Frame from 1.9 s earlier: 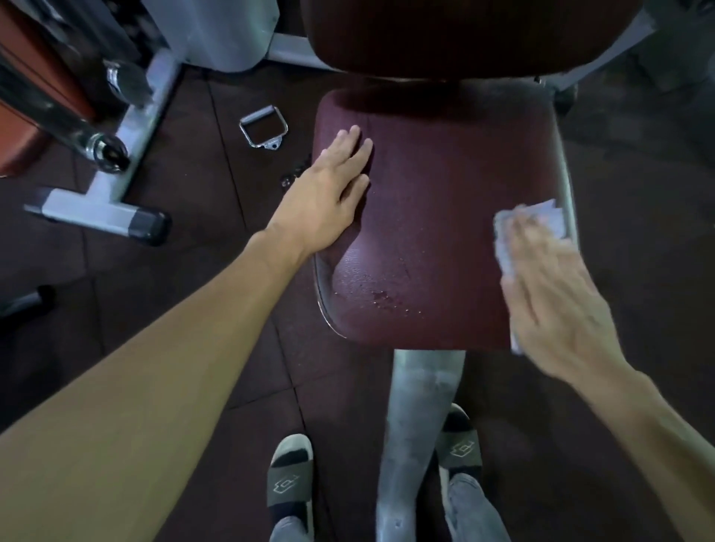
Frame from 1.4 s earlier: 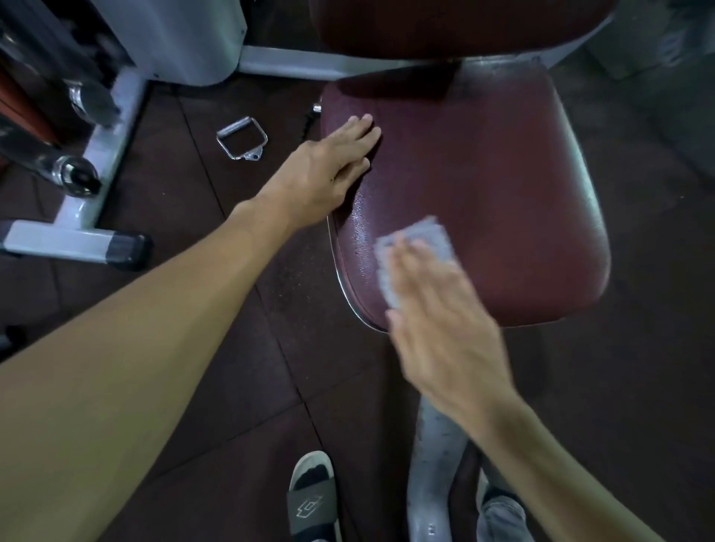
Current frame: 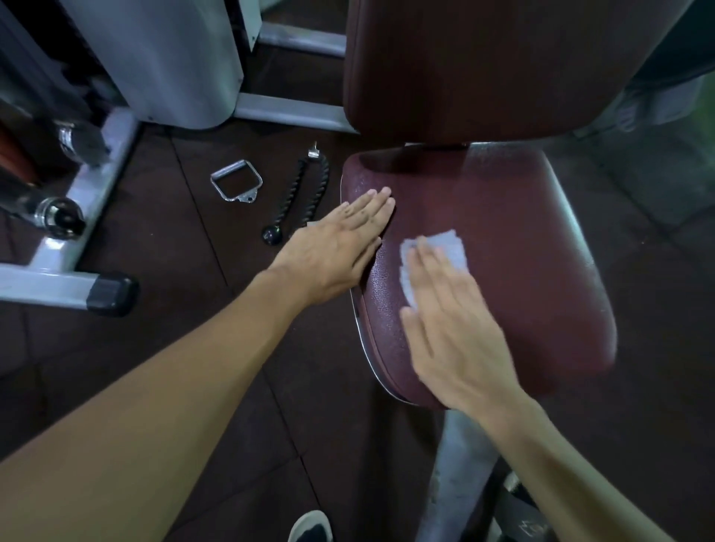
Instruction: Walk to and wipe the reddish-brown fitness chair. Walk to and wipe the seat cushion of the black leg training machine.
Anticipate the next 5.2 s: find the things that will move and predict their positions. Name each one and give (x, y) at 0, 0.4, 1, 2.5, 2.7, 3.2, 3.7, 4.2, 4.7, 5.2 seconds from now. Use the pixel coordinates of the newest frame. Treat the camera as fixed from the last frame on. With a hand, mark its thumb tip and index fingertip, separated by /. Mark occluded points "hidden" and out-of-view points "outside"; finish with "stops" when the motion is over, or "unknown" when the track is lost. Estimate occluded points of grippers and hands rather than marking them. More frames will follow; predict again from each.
light grey cleaning cloth: (433, 268) (407, 170) (489, 174) outside outside hidden outside outside outside outside
left hand: (375, 234)/(388, 192) (368, 251)/(336, 218) (403, 253)/(364, 215) (597, 287)/(581, 236) outside unknown
right hand: (415, 306)/(419, 252) (387, 193)/(387, 152) (462, 200)/(467, 157) outside/(714, 226) outside unknown

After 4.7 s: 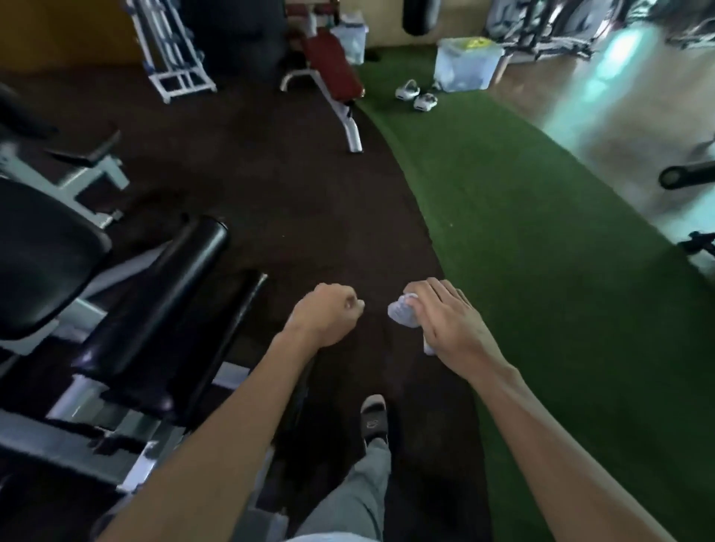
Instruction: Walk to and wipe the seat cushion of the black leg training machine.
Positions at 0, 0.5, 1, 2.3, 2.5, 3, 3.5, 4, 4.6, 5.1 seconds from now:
light grey cleaning cloth: (407, 313) (345, 129) (235, 101) (122, 261) (116, 286) (149, 321) (117, 317) (147, 312) (151, 314) (147, 298)
left hand: (363, 302)/(355, 313) (318, 147)/(319, 159) (221, 126)/(225, 135) (98, 266)/(104, 261) (108, 281)/(111, 284) (145, 319)/(153, 329) (136, 311)/(131, 311) (170, 306)/(180, 304) (169, 303)/(169, 300) (167, 291)/(169, 296)
right hand: (420, 317)/(412, 307) (349, 121)/(345, 125) (230, 86)/(228, 104) (116, 264)/(114, 270) (121, 289)/(118, 292) (135, 324)/(123, 340) (85, 329)/(84, 330) (123, 335)/(118, 346) (154, 300)/(168, 293) (150, 277)/(142, 283)

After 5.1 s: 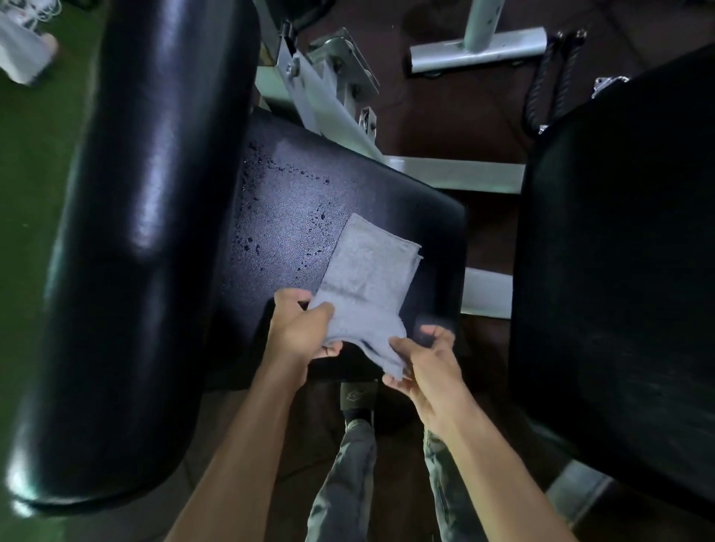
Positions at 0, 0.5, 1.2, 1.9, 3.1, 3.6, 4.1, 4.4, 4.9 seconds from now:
light grey cleaning cloth: (366, 289) (371, 259) (339, 239) (336, 251) (278, 212) (271, 159) (234, 275) (244, 350) (321, 281)
left hand: (325, 307)/(317, 297) (336, 251)/(329, 240) (353, 248)/(344, 220) (361, 256)/(345, 220) (314, 191)/(267, 176) (301, 141)/(265, 116) (271, 244)/(215, 237) (273, 317)/(215, 323) (358, 276)/(324, 247)
right hand: (390, 343)/(411, 331) (405, 275)/(403, 264) (381, 212)/(387, 180) (417, 217)/(420, 200) (354, 191)/(346, 155) stops

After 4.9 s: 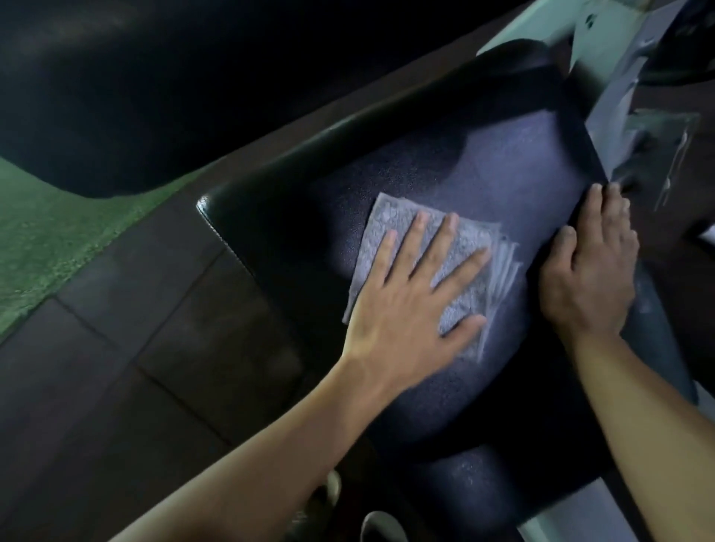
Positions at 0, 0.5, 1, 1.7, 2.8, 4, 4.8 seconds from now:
light grey cleaning cloth: (431, 274) (443, 249) (428, 304) (475, 431) (571, 236) (419, 333) (510, 285)
left hand: (475, 314)/(477, 244) (493, 289)/(500, 219) (333, 228)/(361, 189) (495, 301)/(529, 251) (486, 234)/(487, 158) (379, 212)/(381, 151) (357, 271)/(342, 206)
right hand: (572, 231)/(606, 186) (556, 251)/(585, 209) (377, 255)/(427, 219) (473, 393)/(546, 393) (553, 203)/(597, 174) (396, 309)/(444, 274) (494, 246)/(551, 221)

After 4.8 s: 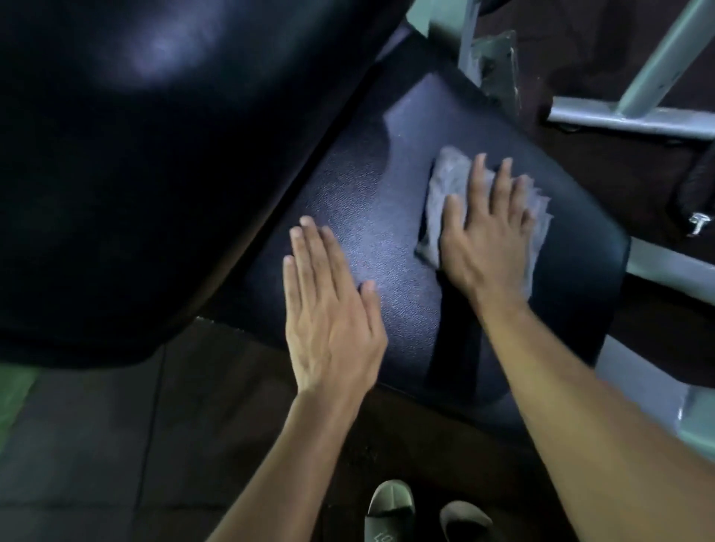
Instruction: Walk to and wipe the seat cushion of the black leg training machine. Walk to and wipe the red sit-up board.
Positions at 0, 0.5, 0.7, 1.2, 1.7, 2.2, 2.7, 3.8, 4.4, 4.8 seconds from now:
light grey cleaning cloth: (483, 221) (332, 267) (403, 283) (415, 280) (404, 331) hidden hidden hidden hidden hidden
left hand: (363, 278)/(318, 228) (320, 272)/(271, 225) (362, 223)/(311, 177) (478, 303)/(430, 226) (407, 347)/(389, 313) unknown
right hand: (457, 197)/(485, 156) (332, 269)/(307, 224) (451, 241)/(452, 198) (520, 274)/(521, 241) (520, 307)/(493, 293) unknown

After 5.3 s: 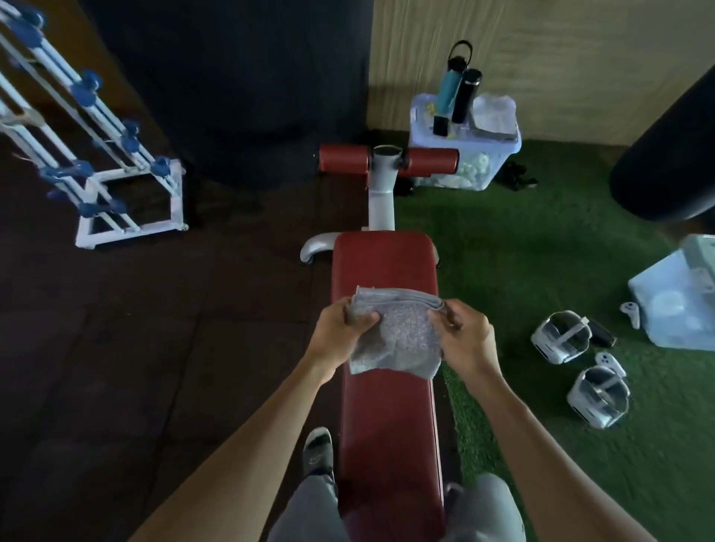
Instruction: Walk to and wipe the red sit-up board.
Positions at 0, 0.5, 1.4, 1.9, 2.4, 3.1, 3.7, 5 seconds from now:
light grey cleaning cloth: (395, 332) (393, 263) (356, 253) (373, 244) (394, 274) (357, 281) (382, 311) (360, 327)
left hand: (375, 314)/(374, 310) (380, 257)/(375, 261) (330, 253)/(332, 244) (390, 243)/(373, 231) (409, 281)/(402, 260) (373, 288)/(367, 268) (398, 322)/(396, 298) (377, 336)/(373, 312)
right hand: (431, 312)/(434, 322) (413, 254)/(417, 259) (345, 253)/(346, 235) (423, 250)/(425, 240) (426, 248)/(429, 241) (412, 258)/(413, 245) (411, 262)/(411, 251) (413, 305)/(416, 289)

